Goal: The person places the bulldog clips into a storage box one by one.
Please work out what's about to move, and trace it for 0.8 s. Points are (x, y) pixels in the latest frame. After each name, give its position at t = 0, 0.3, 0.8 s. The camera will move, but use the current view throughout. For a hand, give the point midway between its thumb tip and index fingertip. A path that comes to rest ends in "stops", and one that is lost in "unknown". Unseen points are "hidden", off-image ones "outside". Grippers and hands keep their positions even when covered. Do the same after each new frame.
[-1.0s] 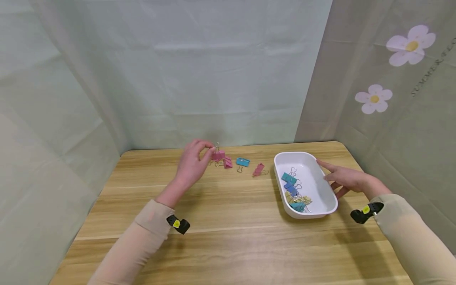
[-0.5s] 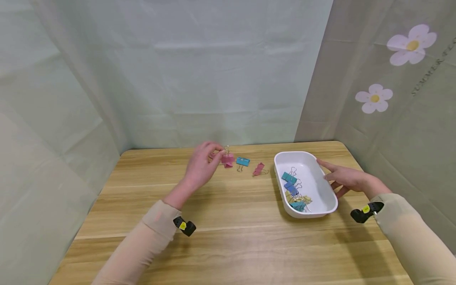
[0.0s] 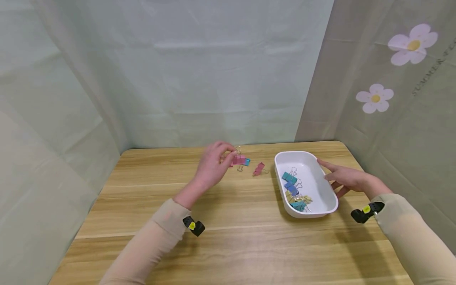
pink bulldog clip: (239, 159) (248, 161) hidden
left hand: (229, 153) (238, 154) unknown

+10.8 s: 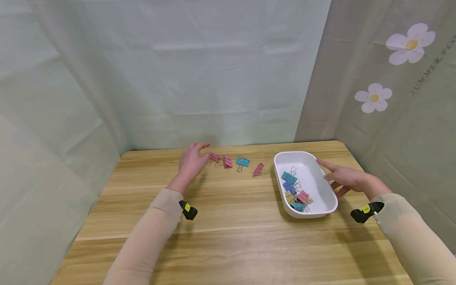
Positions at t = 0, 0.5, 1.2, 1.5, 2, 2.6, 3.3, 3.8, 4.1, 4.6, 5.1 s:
pink bulldog clip: (214, 158) (214, 158) (214, 158) (215, 158) (211, 160) (207, 163) (207, 164) (208, 164) (207, 165) (204, 166) (201, 169)
left hand: (202, 148) (200, 153) (203, 158) (203, 158) (199, 161) (195, 164) (192, 165) (194, 164) (193, 165) (190, 166) (188, 167)

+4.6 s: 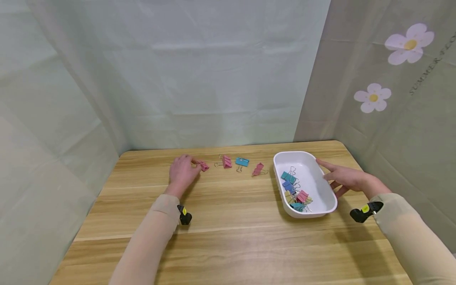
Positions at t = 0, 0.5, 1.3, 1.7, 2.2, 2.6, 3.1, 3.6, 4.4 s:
pink bulldog clip: (204, 166) (201, 169) (203, 165) (208, 162) (214, 160) (222, 158) (228, 159) (238, 161) (254, 162)
left hand: (189, 166) (187, 167) (190, 163) (195, 160) (203, 159) (209, 158) (217, 159) (226, 160) (241, 160)

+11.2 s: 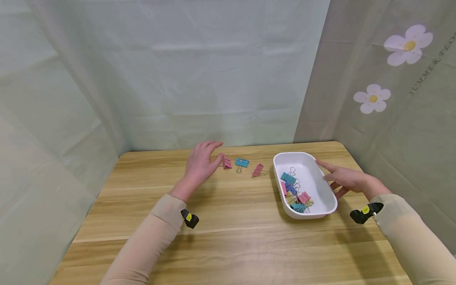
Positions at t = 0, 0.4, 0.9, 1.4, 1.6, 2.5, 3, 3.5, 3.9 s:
left hand: (215, 149) (212, 150) (211, 150) (209, 152) (208, 152) (206, 156) (208, 158) (211, 159) (211, 160)

